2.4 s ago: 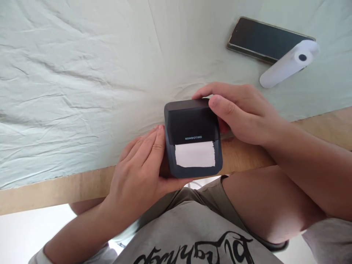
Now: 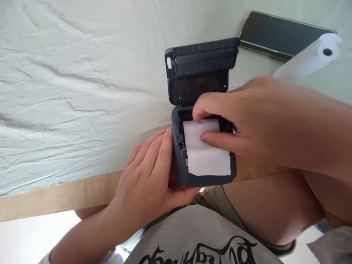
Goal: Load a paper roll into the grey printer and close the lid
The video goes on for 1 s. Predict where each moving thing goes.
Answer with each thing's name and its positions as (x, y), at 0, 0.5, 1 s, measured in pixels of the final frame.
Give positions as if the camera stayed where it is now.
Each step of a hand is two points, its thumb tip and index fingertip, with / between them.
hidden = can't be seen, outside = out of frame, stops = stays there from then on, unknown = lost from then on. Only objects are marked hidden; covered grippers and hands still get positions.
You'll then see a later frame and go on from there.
short white paper roll with wide black core: (202, 139) (232, 118) (296, 72)
left hand: (202, 179)/(183, 123) (176, 214)/(153, 131) (177, 186)/(155, 211)

